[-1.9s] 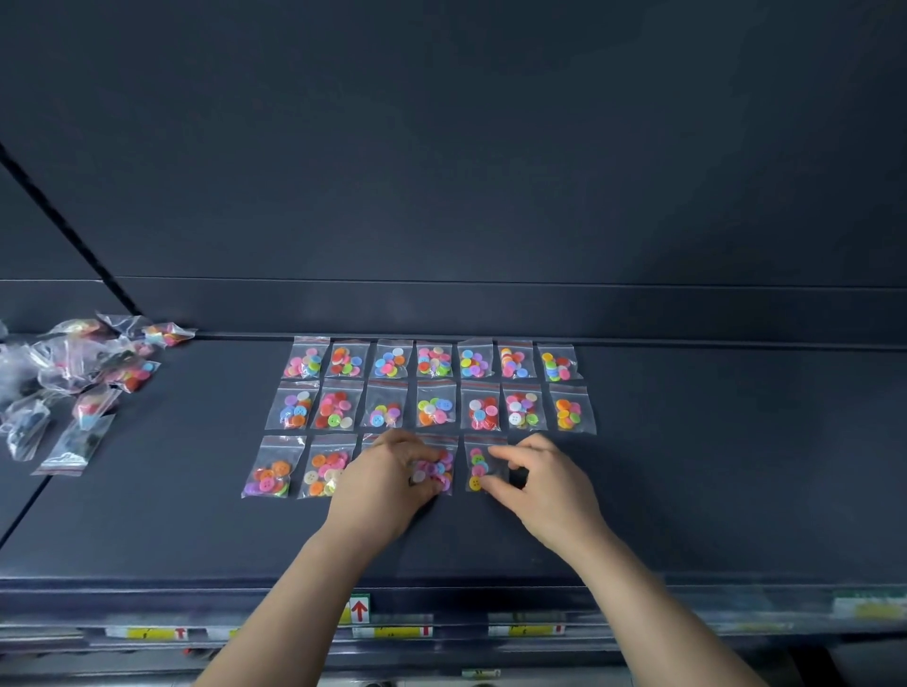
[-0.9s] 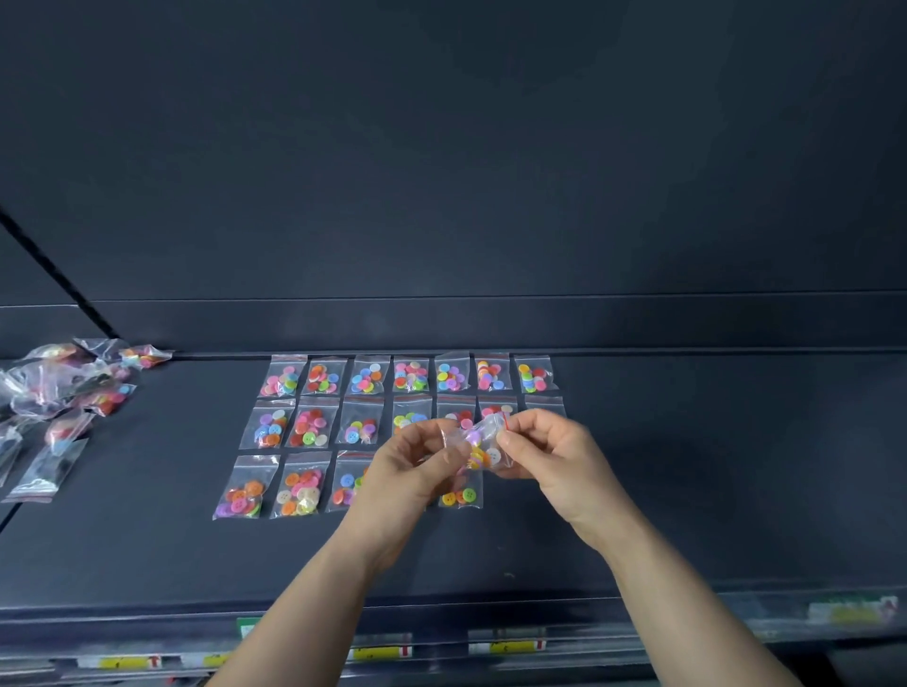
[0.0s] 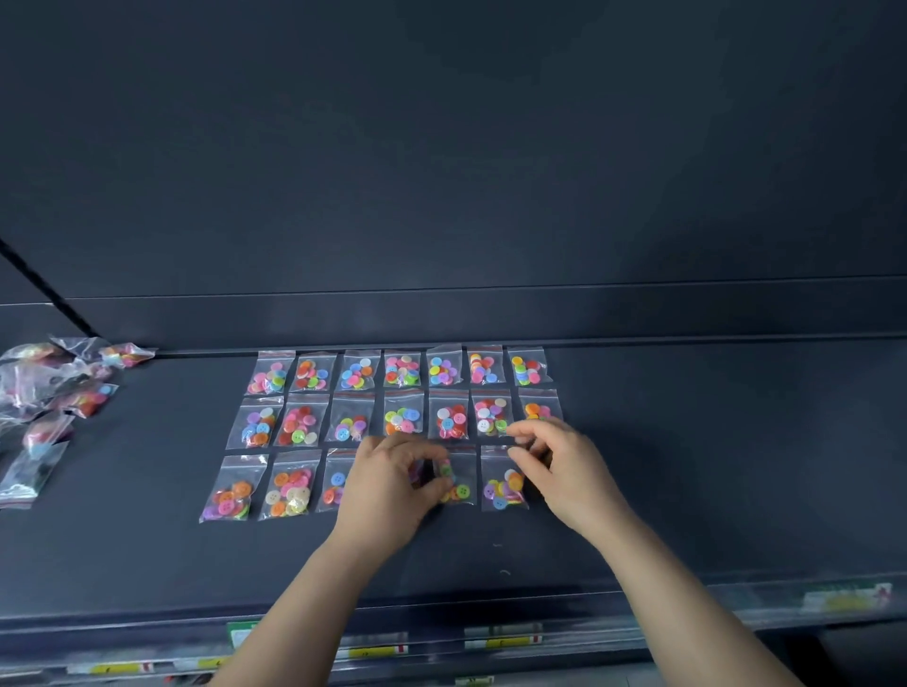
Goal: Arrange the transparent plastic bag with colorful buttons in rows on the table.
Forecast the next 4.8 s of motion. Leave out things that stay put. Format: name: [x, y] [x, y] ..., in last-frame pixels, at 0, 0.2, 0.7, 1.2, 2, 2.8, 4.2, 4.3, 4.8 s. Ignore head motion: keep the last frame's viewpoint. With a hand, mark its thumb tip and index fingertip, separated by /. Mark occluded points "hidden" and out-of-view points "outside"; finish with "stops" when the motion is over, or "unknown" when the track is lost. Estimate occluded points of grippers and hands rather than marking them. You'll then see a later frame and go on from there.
clear bag of mostly pink buttons: [126, 354] [126, 354] [126, 354] [126, 354] [126, 354] [126, 354] [147, 426] [191, 457] [407, 496]
clear bag of mostly red buttons: [85, 399] [85, 399] [85, 399] [85, 399] [85, 399] [92, 380] [168, 458] [219, 467] [462, 539]
clear bag of yellow, orange and blue buttons: [31, 353] [31, 353] [31, 353] [31, 353] [31, 353] [31, 353] [52, 432] [114, 442] [337, 495]
clear bag of orange, pink and blue buttons: [47, 431] [47, 431] [47, 431] [47, 431] [29, 434] hidden hidden hidden hidden
left hand: [453, 477]/[451, 455] [463, 480]/[456, 447] [462, 481]/[457, 450] [226, 436]/[230, 432] [27, 444]/[35, 419] outside [72, 443]/[93, 444] [147, 449]/[142, 465] [382, 495]/[374, 512]
right hand: [513, 447]/[504, 430] [507, 478]/[506, 464] [509, 471]/[505, 447] [387, 397]/[379, 379] [69, 392]/[55, 391] [108, 384]/[93, 380] [150, 441]/[133, 433] [197, 451]/[186, 445] [424, 485]/[418, 491]

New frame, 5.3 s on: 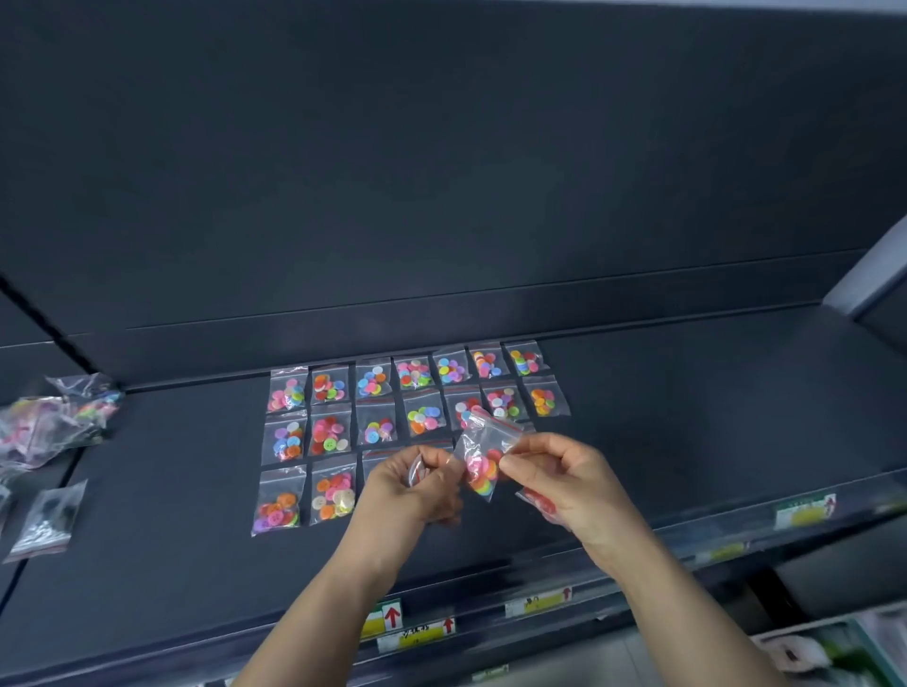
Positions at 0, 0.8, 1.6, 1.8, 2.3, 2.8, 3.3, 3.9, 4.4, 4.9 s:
clear bag of mostly pink buttons: [486, 453] [572, 447] stops
clear bag of mostly red buttons: [540, 503] [612, 470] [605, 457] [617, 472] [526, 465] [358, 536] [303, 558] [267, 574] [250, 593] [250, 593]
clear bag of yellow, orange and blue buttons: [417, 470] [511, 470] [522, 486] [519, 486] [458, 492] [274, 532] [211, 578] [225, 562] [166, 580] [234, 584]
left hand: [461, 462]/[464, 479] [527, 466]/[531, 434] [533, 478]/[544, 447] [532, 478]/[539, 445] [502, 479]/[505, 495] [327, 510]/[336, 532] [260, 580]/[254, 581] [261, 583]/[259, 527] [197, 548]/[206, 545] [235, 537]/[277, 509]
right hand: [499, 462]/[502, 457] [584, 447]/[585, 445] [570, 455]/[564, 426] [584, 441]/[575, 423] [525, 464]/[515, 442] [370, 528]/[372, 529] [322, 536]/[327, 533] [272, 567]/[280, 546] [286, 544]/[279, 540] [272, 557]/[269, 550]

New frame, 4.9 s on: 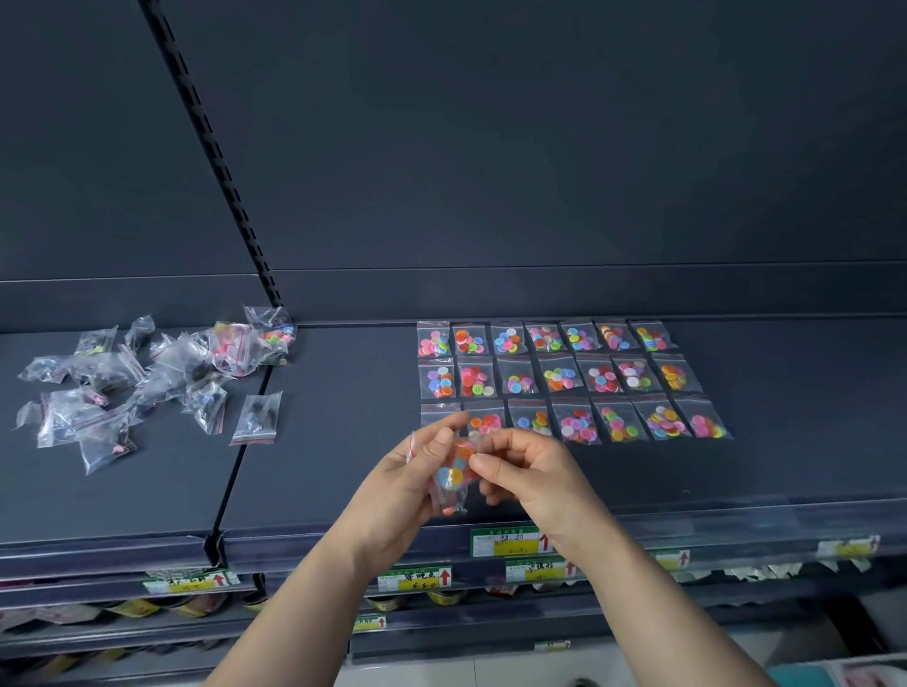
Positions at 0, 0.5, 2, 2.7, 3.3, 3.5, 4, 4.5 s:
clear bag of yellow, orange and blue buttons: [453, 473] [489, 457] [493, 486] stops
clear bag of orange, pink and blue buttons: hidden hidden [421, 457] [561, 441] [550, 477] stops
left hand: [454, 435]/[475, 423] [466, 442]/[473, 454] [423, 423]/[444, 432] [533, 462]/[522, 448] [504, 479]/[499, 461] [503, 479]/[500, 463] [522, 459]/[533, 451] [551, 485]/[541, 452]
right hand: [473, 461]/[469, 455] [503, 473]/[501, 466] [499, 466]/[502, 446] [573, 437]/[582, 433] [550, 463]/[544, 452] [543, 477]/[535, 455] [548, 486]/[535, 469] [556, 477]/[534, 464]

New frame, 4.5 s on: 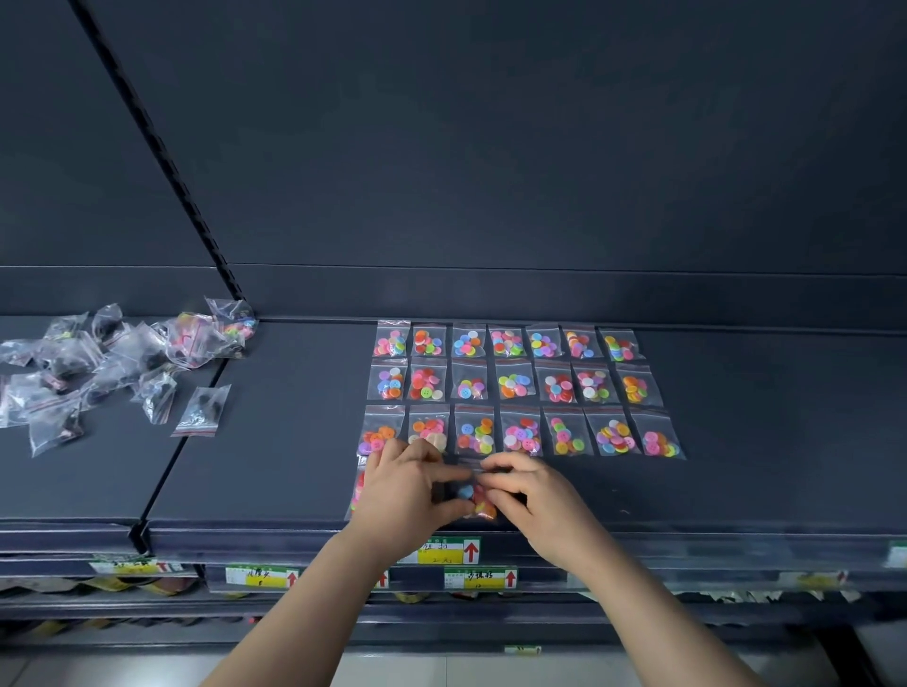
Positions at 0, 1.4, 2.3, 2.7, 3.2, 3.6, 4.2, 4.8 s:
clear bag of multicolored buttons: hidden hidden hidden hidden hidden [149, 310] [151, 311] [191, 389]
clear bag of orange, yellow and purple buttons: hidden hidden hidden hidden [179, 319] [131, 297] [36, 298] [112, 353]
clear bag of red, green and blue buttons: [240, 329] [240, 329] [240, 329] [232, 332] [230, 313] [223, 323] [181, 331] [205, 426]
clear bag of pink, purple and red buttons: hidden [187, 335] [187, 335] [160, 327] hidden hidden hidden hidden
left hand: [479, 496]/[477, 461] [185, 476]/[185, 469] [146, 314]/[155, 310] [142, 320]/[134, 326] [167, 300]/[155, 311] [125, 297]/[116, 319] [17, 292]/[35, 308] [119, 361]/[89, 351]
right hand: [488, 488]/[469, 473] [424, 380]/[416, 375] [240, 320]/[236, 316] [232, 319]/[253, 320] [238, 314]/[238, 312] [230, 311]/[212, 302] [160, 308]/[171, 315] [194, 388]/[227, 368]

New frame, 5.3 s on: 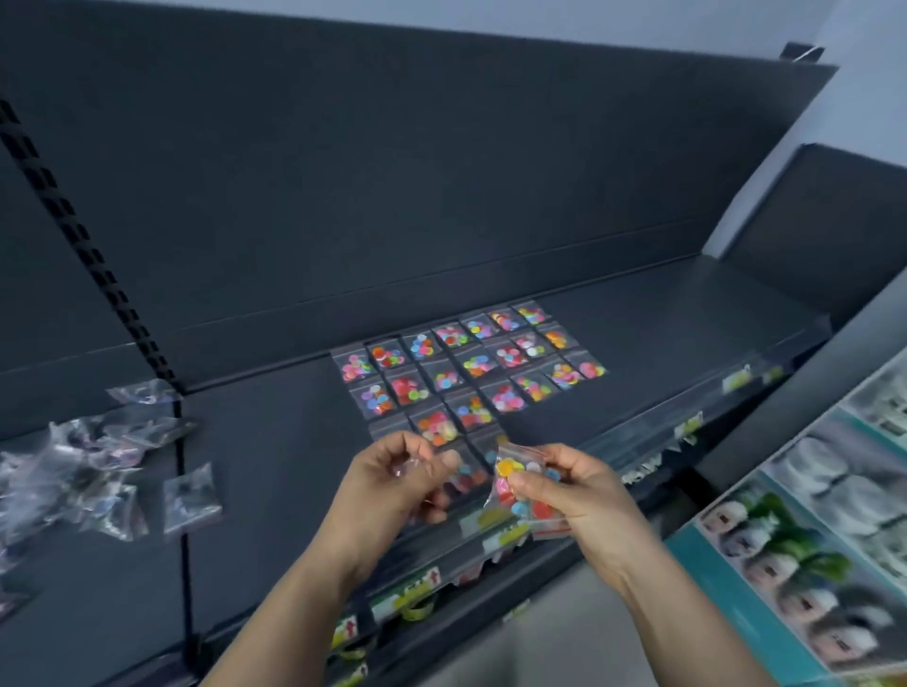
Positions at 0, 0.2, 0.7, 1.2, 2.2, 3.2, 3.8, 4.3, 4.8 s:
clear bag of multicolored buttons: [516, 479] [562, 475] [542, 399] [541, 412] [556, 419] stops
clear bag of orange, yellow and purple buttons: [411, 470] [498, 461] [506, 415] [482, 407] [516, 405] [579, 409] [579, 414] [591, 412] [591, 412]
clear bag of red, green and blue buttons: [547, 514] [583, 510] [573, 443] [570, 431] [571, 423] [580, 422] [583, 429] [584, 389] [593, 385]
left hand: [459, 460]/[440, 468] [546, 459]/[535, 463] [539, 408]/[523, 413] [506, 413]/[503, 409] [500, 396]/[493, 388] [542, 420]/[536, 411] [541, 421]/[528, 412] [612, 373]/[606, 388] [610, 376]/[608, 380]
right hand: [505, 484]/[509, 463] [544, 478]/[546, 459] [539, 408]/[542, 407] [544, 401]/[543, 410] [548, 396]/[541, 391] [567, 398]/[571, 407] [568, 414]/[565, 410] [603, 369]/[587, 354] [625, 388]/[624, 377]

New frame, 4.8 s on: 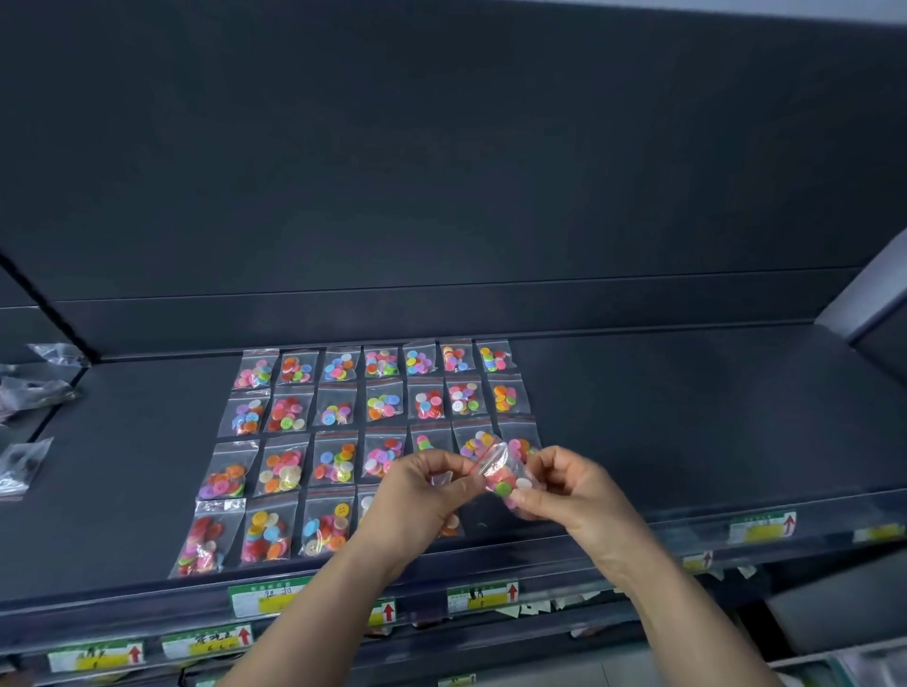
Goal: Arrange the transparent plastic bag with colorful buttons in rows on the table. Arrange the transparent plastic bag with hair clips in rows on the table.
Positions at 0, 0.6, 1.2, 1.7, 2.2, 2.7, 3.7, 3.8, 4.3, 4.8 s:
clear bag of red, green and blue buttons: [505, 475] [491, 505] [483, 511] [483, 511] [483, 511] [483, 511] [483, 511] [483, 511] hidden hidden
clear bag of pink, purple and red buttons: hidden hidden [423, 481] [526, 456] [567, 463] [559, 500] [455, 494] [455, 494] hidden hidden
left hand: [485, 477]/[483, 482] [440, 498]/[437, 481] [431, 452]/[449, 444] [512, 472]/[505, 429] [523, 476]/[520, 477] [485, 494]/[487, 475] [340, 450]/[342, 444] [256, 464]/[257, 464] outside outside
right hand: [508, 500]/[518, 483] [492, 487]/[507, 468] [501, 481]/[494, 472] [530, 460]/[521, 465] [556, 452]/[552, 454] [539, 467]/[531, 462] [496, 428]/[491, 415] [445, 416]/[440, 405] [48, 450]/[32, 447] outside

